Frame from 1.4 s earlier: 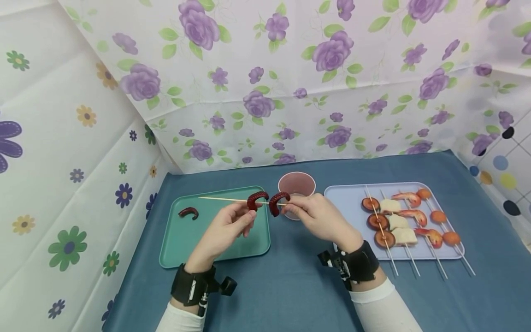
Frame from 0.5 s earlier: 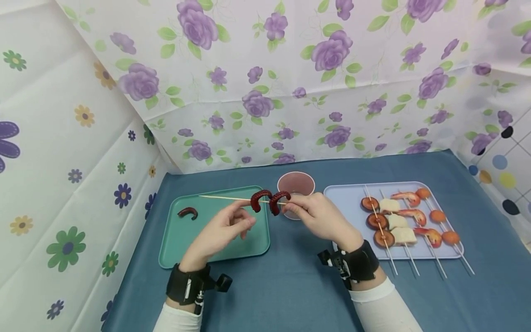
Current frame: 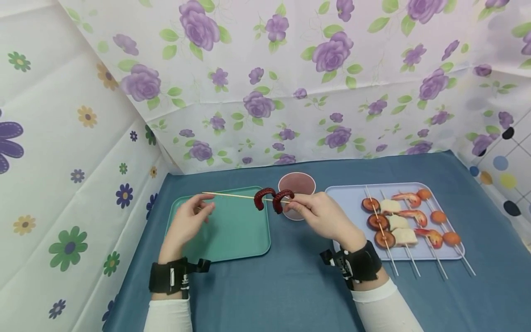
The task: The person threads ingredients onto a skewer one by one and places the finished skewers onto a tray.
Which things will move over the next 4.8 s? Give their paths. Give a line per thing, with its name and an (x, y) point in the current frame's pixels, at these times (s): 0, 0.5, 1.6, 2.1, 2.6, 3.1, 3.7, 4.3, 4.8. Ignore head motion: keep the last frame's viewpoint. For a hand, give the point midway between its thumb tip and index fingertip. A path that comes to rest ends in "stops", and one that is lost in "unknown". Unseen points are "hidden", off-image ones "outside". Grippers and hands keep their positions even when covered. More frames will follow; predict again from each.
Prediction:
dark red octopus tentacle piece: (190, 211) (191, 212) (192, 215) (183, 196) (211, 191) (217, 187) (209, 184) (210, 185) (234, 187)
left hand: (214, 200) (192, 203) (191, 210) (187, 193) (212, 191) (213, 188) (213, 189) (213, 190) (233, 193)

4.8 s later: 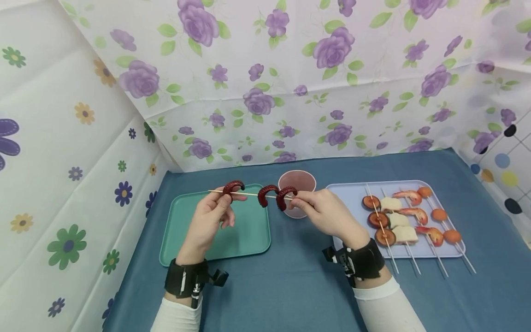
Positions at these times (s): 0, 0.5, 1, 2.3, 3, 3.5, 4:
wooden skewer: (259, 196) (258, 199) (259, 196) (330, 195) (362, 222) (359, 229) (361, 228)
dark red octopus tentacle piece: (283, 194) (281, 195) (284, 196) (348, 209) (370, 235) (365, 235) (369, 238)
dark red octopus tentacle piece: (265, 191) (263, 193) (265, 193) (335, 195) (364, 218) (359, 220) (363, 221)
dark red octopus tentacle piece: (234, 185) (245, 192) (247, 190) (319, 180) (356, 202) (354, 204) (355, 207)
left hand: (233, 191) (247, 196) (249, 198) (244, 196) (241, 193) stops
right hand: (288, 204) (286, 206) (288, 204) (345, 222) (361, 245) (358, 244) (365, 245)

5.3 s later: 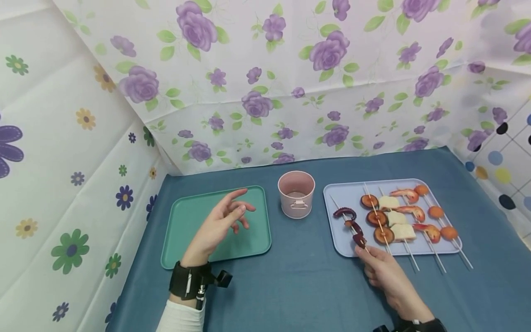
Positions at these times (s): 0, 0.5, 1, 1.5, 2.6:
right hand: (350, 250) (353, 243) (356, 247) (365, 245) (355, 252)

